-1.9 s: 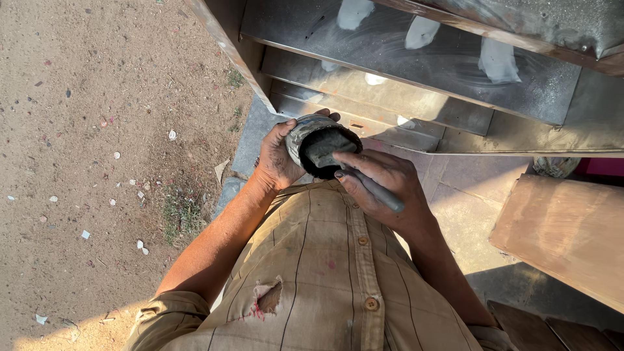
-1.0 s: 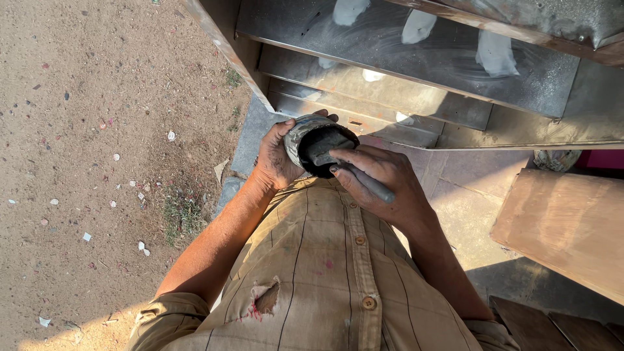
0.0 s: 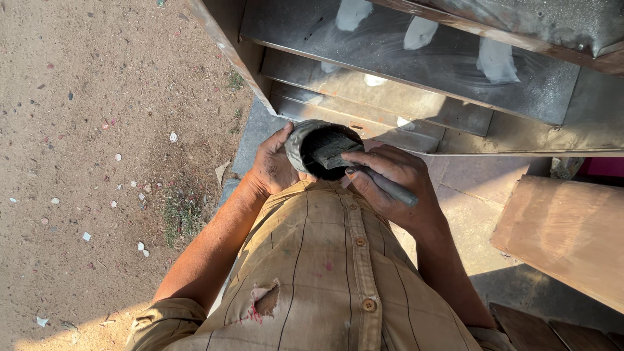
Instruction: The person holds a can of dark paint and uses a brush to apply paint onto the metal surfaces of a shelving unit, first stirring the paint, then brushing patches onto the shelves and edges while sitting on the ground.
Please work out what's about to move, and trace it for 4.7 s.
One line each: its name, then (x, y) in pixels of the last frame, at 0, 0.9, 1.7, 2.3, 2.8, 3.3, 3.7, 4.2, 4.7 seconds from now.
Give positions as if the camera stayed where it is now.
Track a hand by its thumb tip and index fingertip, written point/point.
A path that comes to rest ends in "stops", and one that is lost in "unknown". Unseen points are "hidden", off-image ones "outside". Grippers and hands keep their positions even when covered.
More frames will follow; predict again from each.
open paint can: (324, 150) (321, 142) (328, 146) (319, 138) (306, 140) (303, 140) (298, 133) stops
gray-handled paintbrush: (361, 168) (349, 167) (358, 162) (347, 143) (341, 158) (325, 162) (321, 154) (322, 155) (319, 163)
left hand: (288, 121)/(319, 133) (287, 129)/(321, 125) (290, 139)/(321, 133) (287, 120)/(304, 119) (259, 110)/(291, 103) (268, 112)/(302, 106) (261, 108)/(296, 96) (259, 105)/(286, 95) (256, 114)/(280, 94)
right hand: (348, 175)/(347, 155) (340, 180)/(336, 154) (348, 169)/(347, 147) (346, 145)/(343, 132) (331, 160)/(325, 151) (320, 173)/(308, 155) (314, 166)/(305, 149) (309, 165)/(307, 146) (306, 174)/(303, 152)

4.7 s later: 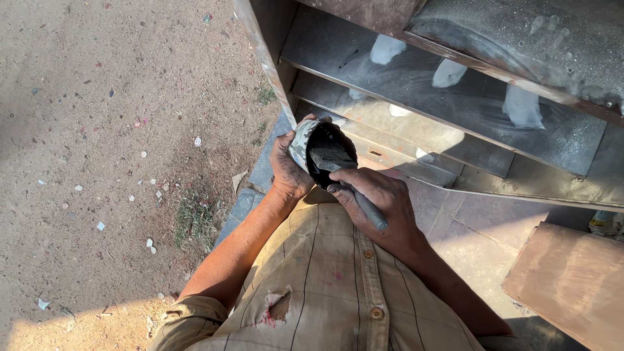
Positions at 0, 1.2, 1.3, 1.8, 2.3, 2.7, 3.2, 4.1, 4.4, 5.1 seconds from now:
open paint can: (324, 152) (315, 142) (313, 138) (299, 129) (296, 128) (298, 129) (295, 124) (299, 111) (300, 108) (321, 112)
gray-handled paintbrush: (347, 184) (387, 165) (384, 171) (370, 175) (368, 180) (397, 152) (395, 139) (382, 160) (394, 159) (386, 138)
left hand: (290, 132)/(314, 116) (283, 123)/(300, 118) (280, 119)/(296, 115) (265, 116)/(279, 106) (259, 111)/(276, 101) (260, 110)/(277, 100) (258, 104)/(277, 96) (263, 95)/(282, 87) (263, 92)/(283, 85) (284, 99)/(307, 94)
right hand: (333, 193)/(334, 172) (406, 162)/(390, 160) (396, 171)/(383, 166) (378, 176)/(370, 169) (377, 183)/(371, 176) (433, 150)/(409, 150) (433, 127)/(412, 133) (402, 161)/(393, 155) (418, 163)/(406, 157) (396, 159)/(396, 140)

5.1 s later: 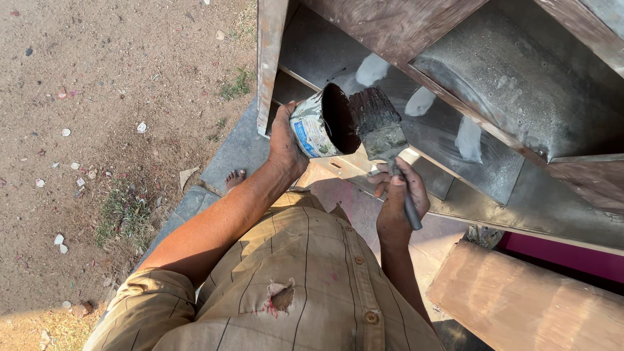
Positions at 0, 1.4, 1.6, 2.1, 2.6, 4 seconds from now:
open paint can: (325, 122) (327, 129) (325, 123) (318, 121) (321, 119) (297, 179)
gray-handled paintbrush: (390, 156) (393, 173) (401, 173) (397, 179) (397, 191) (439, 124)
left hand: (291, 103)/(313, 102) (299, 104)/(319, 111) (297, 99)/(319, 107) (290, 99)/(314, 104) (293, 96)/(315, 103) (278, 155)/(288, 157)
right hand: (398, 176)/(397, 159) (391, 202)/(399, 185) (400, 203)/(407, 184) (401, 209)/(406, 191) (404, 214)/(406, 197) (446, 123)/(447, 120)

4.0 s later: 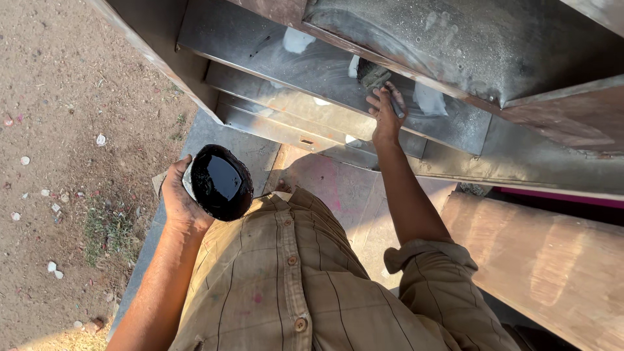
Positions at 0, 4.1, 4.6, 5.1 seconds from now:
open paint can: (218, 182) (343, 174) (349, 166) (346, 173)
left hand: (185, 161)/(203, 159) (327, 146)/(343, 150) (337, 137)/(352, 143) (330, 145)/(351, 152)

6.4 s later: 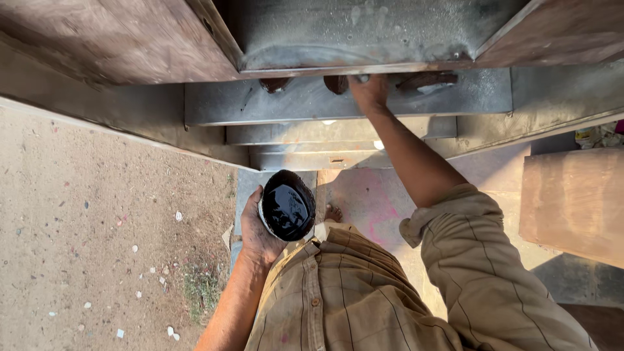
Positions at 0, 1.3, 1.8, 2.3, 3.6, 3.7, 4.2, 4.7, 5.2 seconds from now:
open paint can: (287, 206) (258, 208) (269, 200) (302, 202) (232, 158) (224, 154) (236, 136) (292, 112) (274, 120)
gray-handled paintbrush: (361, 78) (271, 88) (286, 85) (456, 83) outside outside outside outside outside
left hand: (258, 188)/(286, 184) (228, 191)/(263, 186) (242, 179)/(277, 175) (277, 181)/(304, 179) (160, 127)/(242, 112) (153, 120)/(236, 109) (170, 92)/(254, 99) (224, 73)/(311, 70) (208, 94)/(285, 80)
right hand: (342, 64)/(359, 56) (272, 71)/(281, 62) (285, 80)/(286, 64) (454, 71)/(472, 60) outside outside outside outside outside

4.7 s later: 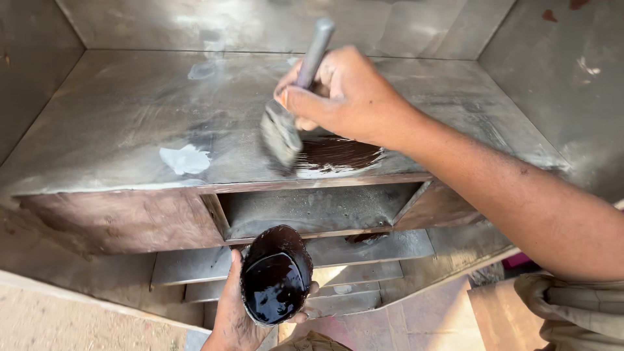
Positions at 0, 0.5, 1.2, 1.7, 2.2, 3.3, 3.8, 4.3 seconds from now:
open paint can: (276, 276) (261, 282) (256, 274) (260, 263) (262, 261) (246, 272) (244, 270) (242, 265)
gray-handled paintbrush: (292, 109) (428, 78) (378, 47) (364, 56) (353, 61) (323, 28) (318, 28) (312, 34)
left hand: (230, 252)/(288, 245) (214, 267)/(269, 251) (214, 249)/(270, 247) (217, 240)/(275, 236) (220, 237)/(276, 234) (202, 251)/(256, 243) (200, 249)/(254, 244) (199, 243)/(252, 239)
right hand: (297, 107)/(298, 111) (416, 82)/(411, 79) (364, 43)/(369, 42) (346, 48)/(356, 47) (346, 51)/(353, 53) (329, 17)/(328, 14) (313, 29)/(309, 22) (310, 26)/(307, 21)

